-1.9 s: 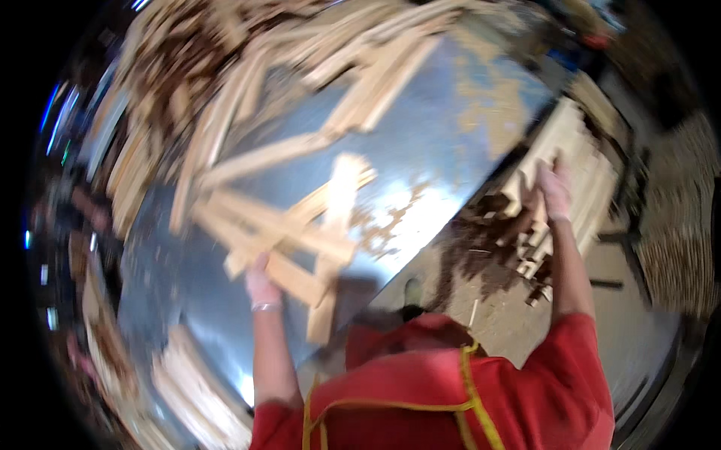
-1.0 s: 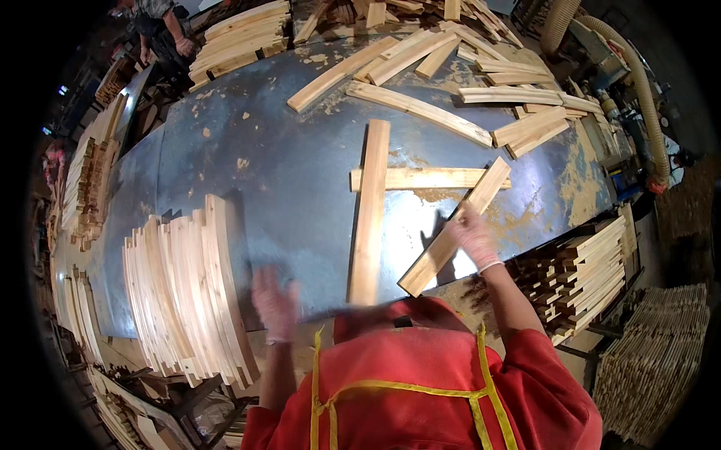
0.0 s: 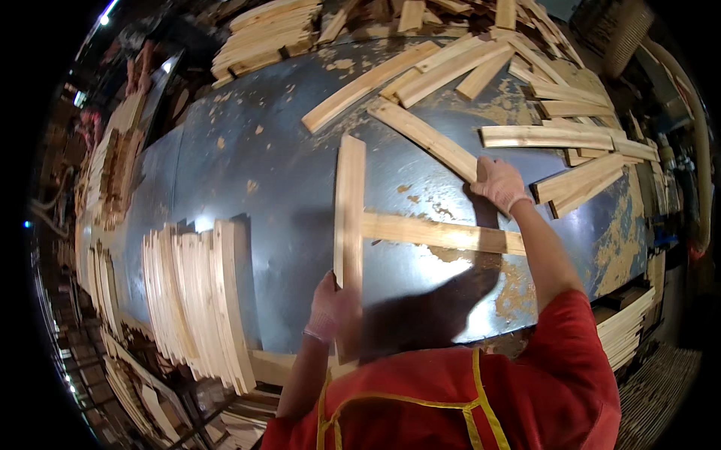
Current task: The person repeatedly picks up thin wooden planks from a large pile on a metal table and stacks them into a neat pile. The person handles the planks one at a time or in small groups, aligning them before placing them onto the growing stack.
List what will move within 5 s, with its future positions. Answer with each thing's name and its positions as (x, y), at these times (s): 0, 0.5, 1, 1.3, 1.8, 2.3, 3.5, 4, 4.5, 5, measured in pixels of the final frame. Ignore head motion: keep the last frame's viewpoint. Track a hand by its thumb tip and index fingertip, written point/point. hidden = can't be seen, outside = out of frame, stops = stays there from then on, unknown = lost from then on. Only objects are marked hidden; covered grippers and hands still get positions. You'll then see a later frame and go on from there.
wooden plank: (340, 236) (296, 261) hidden hidden hidden hidden hidden hidden hidden hidden
wooden plank: (353, 242) (309, 258) hidden hidden hidden hidden hidden hidden hidden hidden
wooden plank: (439, 146) (316, 258) hidden hidden hidden hidden hidden hidden hidden hidden
wooden plank: (445, 235) (445, 235) (447, 229) (560, 199) (579, 200) (532, 208) (346, 156) (388, 173) (345, 250) hidden
wooden plank: (546, 137) (546, 137) (546, 137) (546, 137) (543, 146) (524, 220) (255, 289) hidden hidden hidden
wooden plank: (577, 178) (577, 178) (577, 178) (577, 178) (577, 178) (577, 178) (569, 167) (533, 191) (359, 256) hidden
left hand: (354, 288)/(348, 272) (319, 302)/(291, 271) (277, 322)/(254, 299) (370, 264)/(366, 231) (494, 173)/(489, 154) (496, 243)/(503, 211) (276, 271)/(255, 239) (373, 217)/(365, 194) (348, 296)/(335, 302) (288, 302)/(268, 285)
right hand: (472, 189)/(482, 174) (343, 312)/(348, 286) (459, 249)/(464, 228) (560, 208)/(559, 204) (592, 192)/(591, 198) (517, 219)/(539, 213) (551, 193)/(556, 166) (522, 193)/(531, 180) (363, 247)/(373, 246) (557, 205)/(558, 203)

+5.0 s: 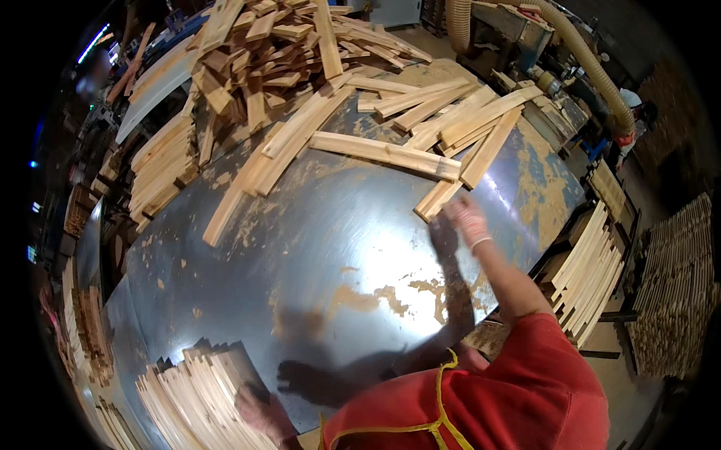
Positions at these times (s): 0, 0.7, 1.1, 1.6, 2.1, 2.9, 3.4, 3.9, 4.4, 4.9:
wooden plank: (491, 146) (490, 155) (475, 181) (393, 263) (376, 294) stops
wooden plank: (385, 154) (385, 154) (385, 154) (310, 288) (260, 376) (257, 391) (257, 391) hidden hidden hidden
wooden plank: (490, 114) (490, 114) (467, 118) (311, 185) (311, 185) (262, 242) (304, 273) (308, 312) (298, 302) (304, 295)
wooden plank: hidden (438, 180) (441, 200) (359, 282) (335, 322) (307, 326) (271, 317) (278, 369) hidden hidden
wooden plank: hidden (431, 94) (429, 111) (315, 256) (263, 315) (263, 315) (267, 316) (264, 389) hidden hidden
wooden plank: hidden (445, 131) (455, 138) (355, 230) (294, 267) (294, 267) (294, 267) (294, 267) (294, 267) (294, 251)
left hand: (268, 396)/(245, 388) (397, 107)/(380, 93) (434, 157)/(420, 146) (370, 319)/(356, 307) (312, 433)/(289, 426) (360, 358)/(322, 341) (301, 347)/(267, 330) (305, 422)/(277, 413) (323, 374)/(291, 358) (358, 320)/(312, 310)
right hand: (449, 204)/(453, 200) (491, 146)/(501, 148) (470, 147)/(482, 142) (363, 269)/(369, 223) (336, 359)/(319, 328) (276, 238)/(259, 225) (345, 325)/(340, 279) (300, 418)/(298, 395) (362, 360)/(351, 325) (323, 288)/(321, 245)

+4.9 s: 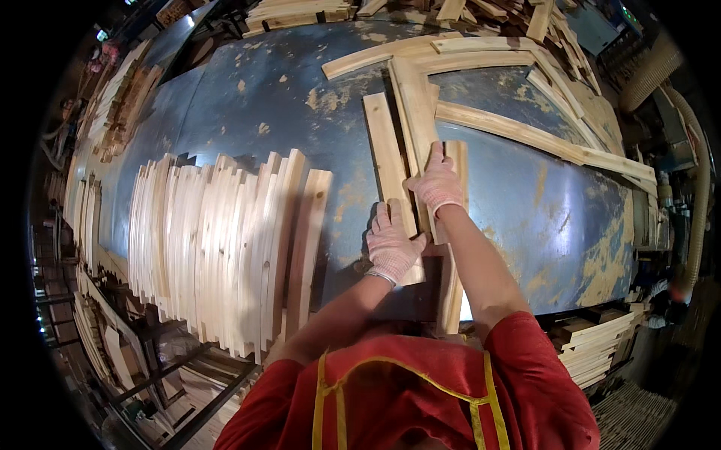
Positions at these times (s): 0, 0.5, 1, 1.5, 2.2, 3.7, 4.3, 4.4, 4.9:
wooden plank: (391, 180) (349, 228) (318, 245) (293, 246) hidden hidden hidden hidden hidden
wooden plank: (419, 135) (417, 172) (417, 172) (420, 154) (394, 163) hidden hidden hidden hidden
wooden plank: (390, 196) (390, 196) (390, 196) (390, 196) (303, 245) hidden hidden hidden hidden
wooden plank: (513, 129) (513, 129) (513, 129) (513, 129) (497, 148) hidden hidden hidden hidden
wooden plank: hidden hidden hidden hidden (576, 160) (576, 160) (554, 178) (534, 192) (482, 225)
left hand: (420, 237)/(387, 198) (352, 289)/(351, 259) (299, 320)/(288, 295) (381, 264)/(367, 230) (374, 248)/(352, 211) (235, 304)/(216, 292) (446, 251)/(443, 209) (469, 245)/(470, 202) (450, 303)/(443, 287)
right hand: (415, 186)/(439, 150) (361, 273)/(378, 237) (314, 283)/(345, 250) (399, 235)/(420, 201) (499, 166)/(507, 149) (387, 244)/(386, 215) (538, 183)/(529, 166) (508, 204)/(497, 180) (493, 228)/(493, 220)

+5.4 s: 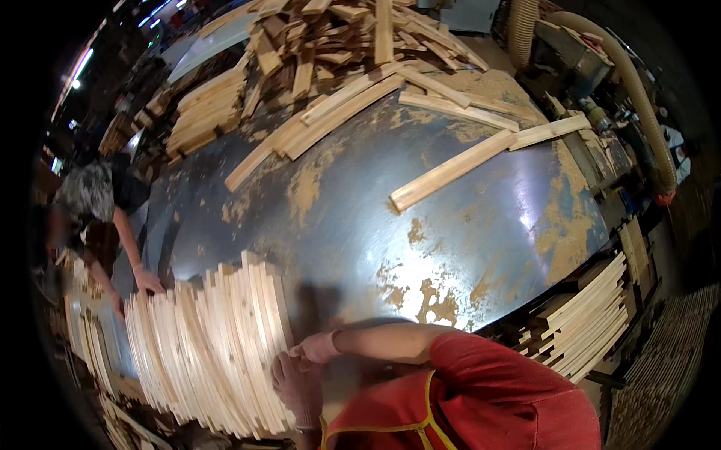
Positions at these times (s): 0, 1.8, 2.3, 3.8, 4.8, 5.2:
wooden plank: hidden (314, 143) (309, 196) (332, 235) (284, 338) (281, 339)
wooden plank: hidden hidden hidden (388, 206) (299, 334) (296, 336)
wooden plank: hidden hidden hidden (394, 116) (393, 121) (380, 142)
left hand: (316, 366)/(286, 351) (327, 148)/(323, 137) (314, 186)/(298, 169) (341, 250)/(328, 229) (306, 359)/(287, 346) (305, 359)/(287, 345)
right hand: (302, 364)/(300, 350) (483, 127)/(481, 113) (500, 135)/(504, 111) (377, 203)/(389, 192) (355, 144)/(359, 154) (374, 204)/(364, 197)

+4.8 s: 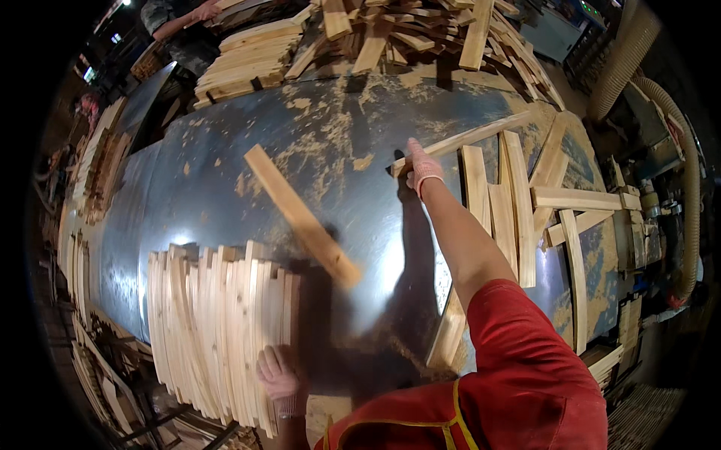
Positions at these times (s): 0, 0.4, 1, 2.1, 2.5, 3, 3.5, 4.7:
wooden plank: (302, 216) (302, 216) (302, 216) (302, 216) (302, 216) (311, 201) (359, 308) (248, 326)
wooden plank: (462, 139) (446, 167) (370, 284) (269, 340) (185, 357) (182, 348) (177, 354) (201, 384)
wooden plank: (502, 236) (502, 236) (502, 236) (509, 264) (365, 300) (304, 325) stops
left hand: (292, 363)/(275, 347) (291, 364)/(275, 348) (363, 376)/(349, 349) (291, 367)/(281, 368) (222, 389)/(200, 376) (224, 391)/(193, 379) (226, 390)/(200, 377) (262, 402)/(235, 392)
right hand: (409, 148)/(410, 160) (414, 231)/(403, 216) (357, 373)/(359, 342) (507, 308)/(526, 284) (381, 340)/(385, 318) (349, 259)/(355, 233) (370, 377)/(371, 342) (242, 372)/(247, 348)

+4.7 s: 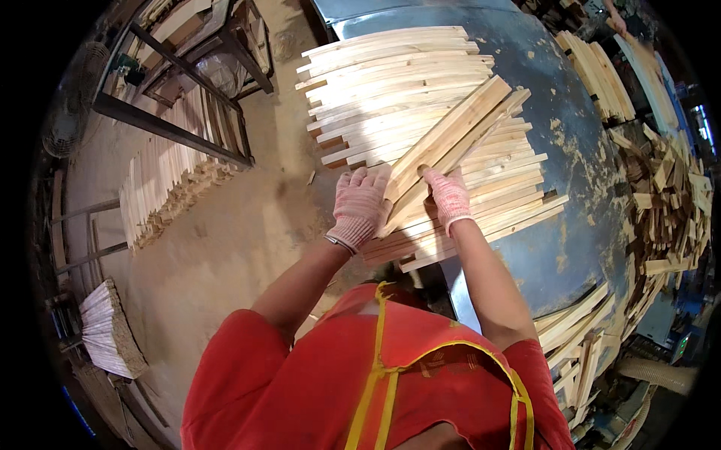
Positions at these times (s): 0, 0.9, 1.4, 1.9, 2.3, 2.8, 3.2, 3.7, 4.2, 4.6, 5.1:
wooden plank: (456, 160) (453, 164) (473, 190) (477, 191) (475, 190) (476, 176) hidden hidden hidden hidden hidden
wooden plank: hidden hidden hidden (424, 130) (428, 110) (450, 94) hidden hidden hidden hidden hidden
wooden plank: hidden hidden hidden (589, 302) (589, 302) (589, 302) (589, 302) (589, 302) (589, 302) (588, 270) (612, 209)
left hand: (386, 201)/(380, 163) (404, 197)/(403, 170) (414, 222)/(414, 194) (332, 134)/(340, 142) (329, 104)/(343, 114) (370, 126)/(366, 127) (444, 191)/(442, 144) (366, 96)/(377, 58) (368, 43)/(373, 19) (389, 125)/(412, 111) (451, 166)/(454, 158)
right hand: (423, 170)/(437, 165) (437, 177)/(441, 166) (439, 186)/(479, 188) (447, 192)/(464, 185) (445, 191)/(458, 181) (441, 187)/(465, 183) (416, 253)/(419, 233) (467, 227)/(463, 246) (420, 128)/(427, 149) (553, 265)/(557, 281) (535, 232)/(536, 218)

